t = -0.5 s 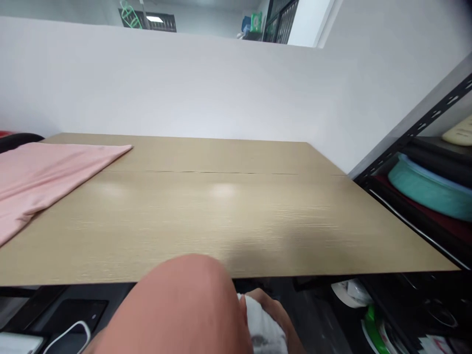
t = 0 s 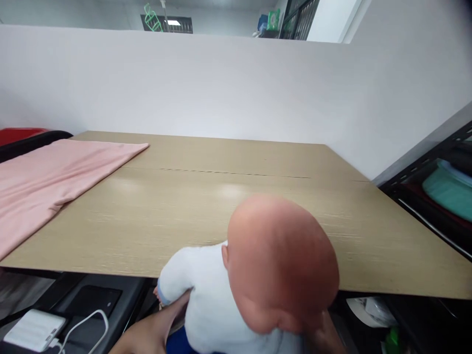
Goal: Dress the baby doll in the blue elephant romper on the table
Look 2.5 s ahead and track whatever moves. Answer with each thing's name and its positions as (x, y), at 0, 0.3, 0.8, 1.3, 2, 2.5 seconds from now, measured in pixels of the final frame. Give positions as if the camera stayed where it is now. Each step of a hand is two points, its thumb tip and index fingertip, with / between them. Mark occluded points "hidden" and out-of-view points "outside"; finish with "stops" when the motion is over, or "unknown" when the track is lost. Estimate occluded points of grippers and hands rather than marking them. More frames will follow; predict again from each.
baby doll in white outfit: (247, 295) (240, 278) (229, 251) (228, 215) (231, 198) (230, 190)
left hand: outside/(204, 292) (159, 344)/(174, 317) (238, 184)/(229, 170) (231, 151)/(231, 150) (234, 142)/(229, 146) (238, 144)/(235, 150)

